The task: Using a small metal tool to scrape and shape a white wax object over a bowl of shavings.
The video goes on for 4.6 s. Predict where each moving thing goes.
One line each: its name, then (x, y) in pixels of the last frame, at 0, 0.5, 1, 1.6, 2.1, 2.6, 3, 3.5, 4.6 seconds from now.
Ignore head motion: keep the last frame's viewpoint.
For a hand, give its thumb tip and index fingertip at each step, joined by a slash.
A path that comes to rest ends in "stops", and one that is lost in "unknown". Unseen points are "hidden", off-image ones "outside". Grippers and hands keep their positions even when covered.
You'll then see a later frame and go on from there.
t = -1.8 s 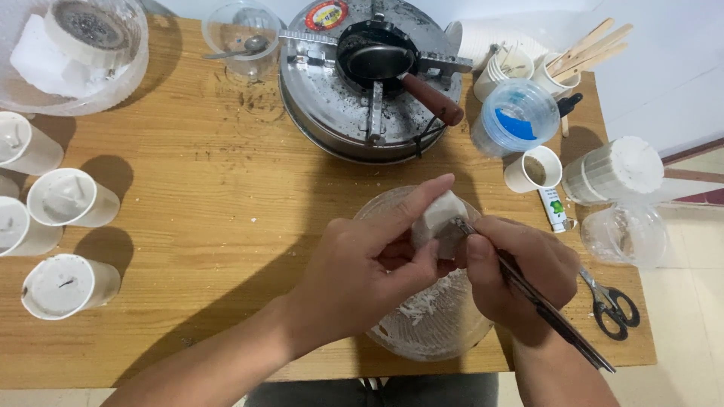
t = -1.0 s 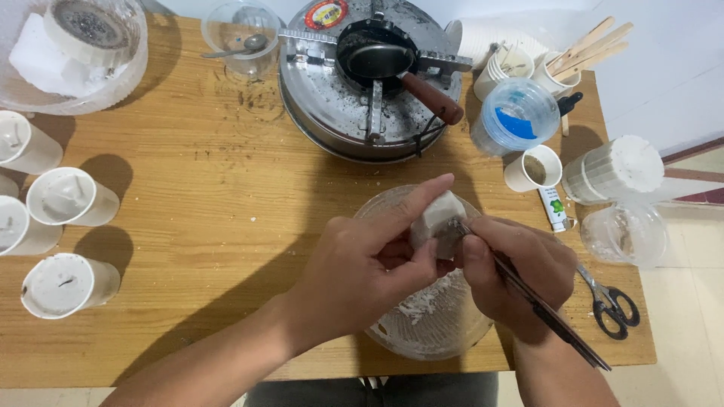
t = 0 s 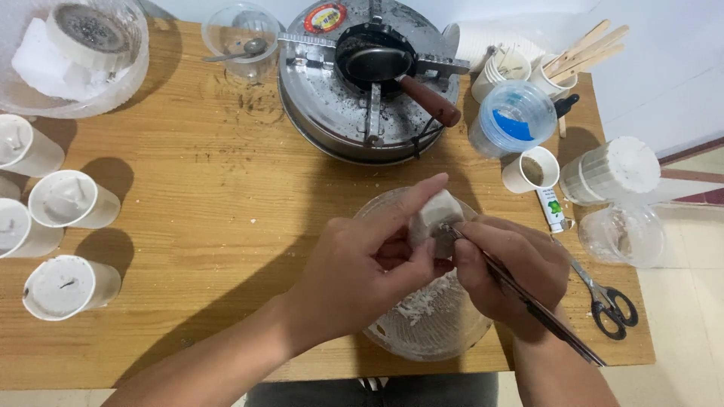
white wax piece: (438, 222) (438, 221) (441, 222) (447, 228) (457, 226) stops
slim metal carving tool: (527, 296) (526, 295) (528, 295) (526, 307) (531, 309) (534, 309) (538, 309) (539, 308) (543, 304)
left hand: (428, 247)/(443, 180) (433, 250)/(444, 177) (442, 253)/(449, 189) (427, 227)/(434, 207) (431, 227)/(465, 199) (431, 230)/(463, 200) stops
right hand: (462, 247)/(463, 227) (463, 243)/(465, 228) (468, 236)/(469, 225) (457, 251)/(459, 242) (463, 250)/(463, 244) (465, 250)/(467, 244) (469, 249)/(468, 242) (470, 251)/(473, 244) (478, 245)/(475, 238)

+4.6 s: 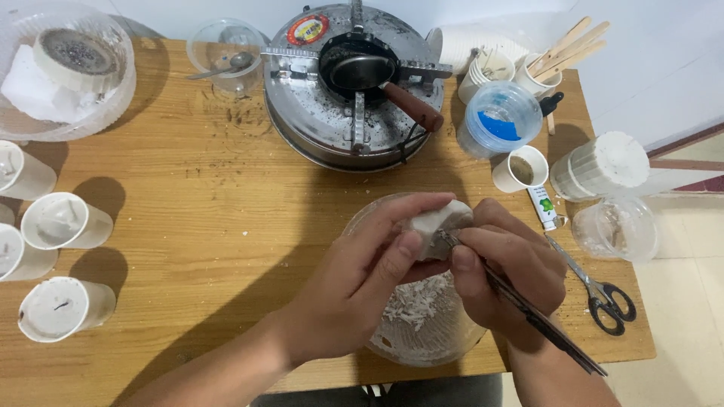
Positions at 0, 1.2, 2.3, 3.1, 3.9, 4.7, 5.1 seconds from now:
white wax piece: (439, 228) (438, 228) (438, 228) (437, 225) (414, 213) (413, 224) (413, 225)
slim metal carving tool: (525, 305) (520, 310) (523, 310) (523, 308) (574, 288) (514, 301) (507, 305)
left hand: (413, 240)/(445, 203) (412, 238)/(445, 203) (414, 242)/(448, 204) (415, 246)/(445, 202) (387, 225)/(405, 192) (387, 209)/(433, 185) (392, 214)/(432, 184)
right hand: (459, 249)/(458, 242) (451, 261)/(451, 247) (453, 259)/(452, 244) (457, 249)/(456, 240) (515, 243)/(504, 234) (430, 270)/(429, 253) (425, 267)/(427, 254)

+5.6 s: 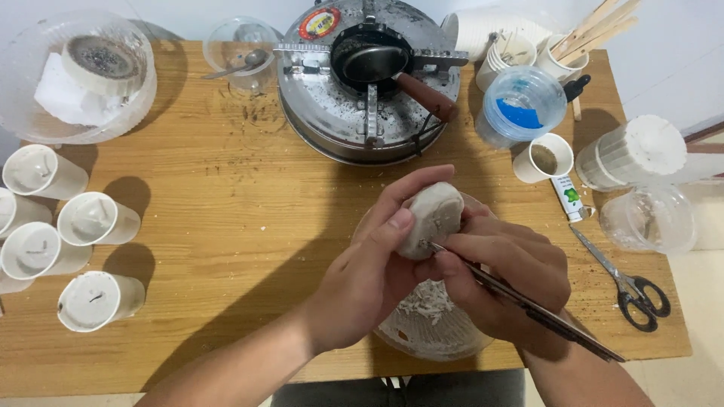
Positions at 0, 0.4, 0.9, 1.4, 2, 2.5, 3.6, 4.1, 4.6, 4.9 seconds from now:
white wax piece: (429, 219) (430, 220) (429, 220) (428, 221) (425, 220) (424, 218) (426, 219) (426, 219) (415, 210) (411, 208)
slim metal carving tool: (526, 302) (530, 302) (530, 300) (532, 299) (527, 302) (516, 309) (518, 306) (520, 305) (568, 298) (591, 271)
left hand: (410, 213)/(450, 172) (409, 214)/(449, 176) (409, 214)/(446, 178) (409, 217)/(445, 179) (402, 211)/(441, 177) (400, 215)/(439, 175) (403, 214)/(439, 177) (403, 214)/(441, 178) (389, 197)/(422, 168) (383, 188)/(422, 166)
right hand: (444, 258)/(444, 248) (446, 255)/(446, 246) (449, 251)/(449, 242) (453, 250)/(451, 242) (447, 256)/(443, 244) (438, 256)/(437, 251) (443, 257)/(443, 246) (445, 255)/(444, 246) (493, 252)/(485, 241) (508, 231)/(523, 222)

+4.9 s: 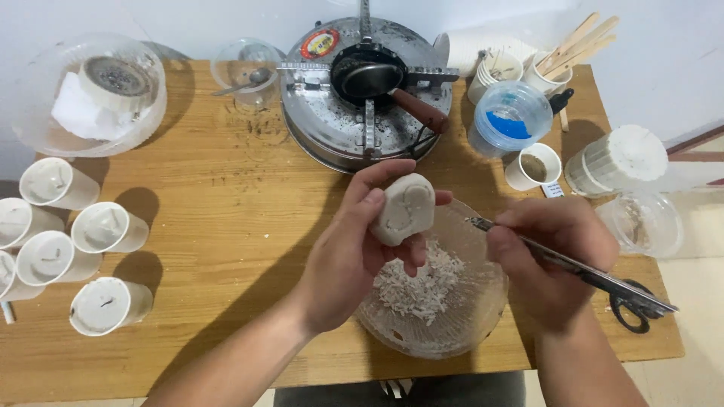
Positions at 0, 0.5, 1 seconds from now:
white wax piece: (404, 209) (410, 221) (410, 225)
slim metal carving tool: (571, 266) (524, 269) (509, 270)
left hand: (378, 191)/(414, 171) (391, 200)/(434, 177) (389, 201)/(439, 179)
right hand: (495, 230)/(509, 222) (450, 247)/(454, 224) (437, 246)/(439, 226)

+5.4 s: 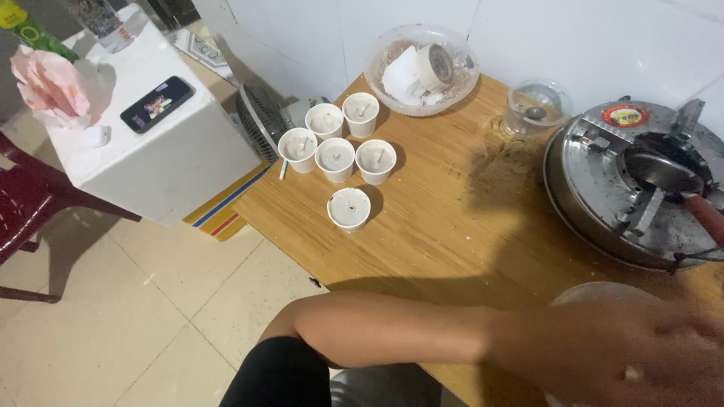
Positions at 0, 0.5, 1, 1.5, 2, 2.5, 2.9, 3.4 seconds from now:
white wax piece: (633, 372) (636, 375) (688, 323) (695, 315) (687, 315) (694, 321) (700, 331) (694, 328)
left hand: (706, 393)/outside (679, 356)/outside (690, 294)/outside (692, 319)/outside (676, 334)/outside (691, 300)/outside (699, 310)/outside (695, 309)/outside

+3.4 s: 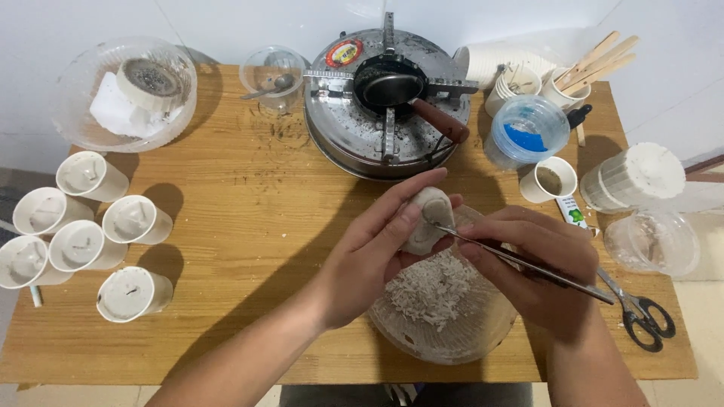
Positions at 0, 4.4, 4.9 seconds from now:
white wax piece: (427, 220) (412, 197) (412, 197)
left hand: (412, 209)/(441, 174) (401, 188)/(420, 159) (400, 188)/(421, 160)

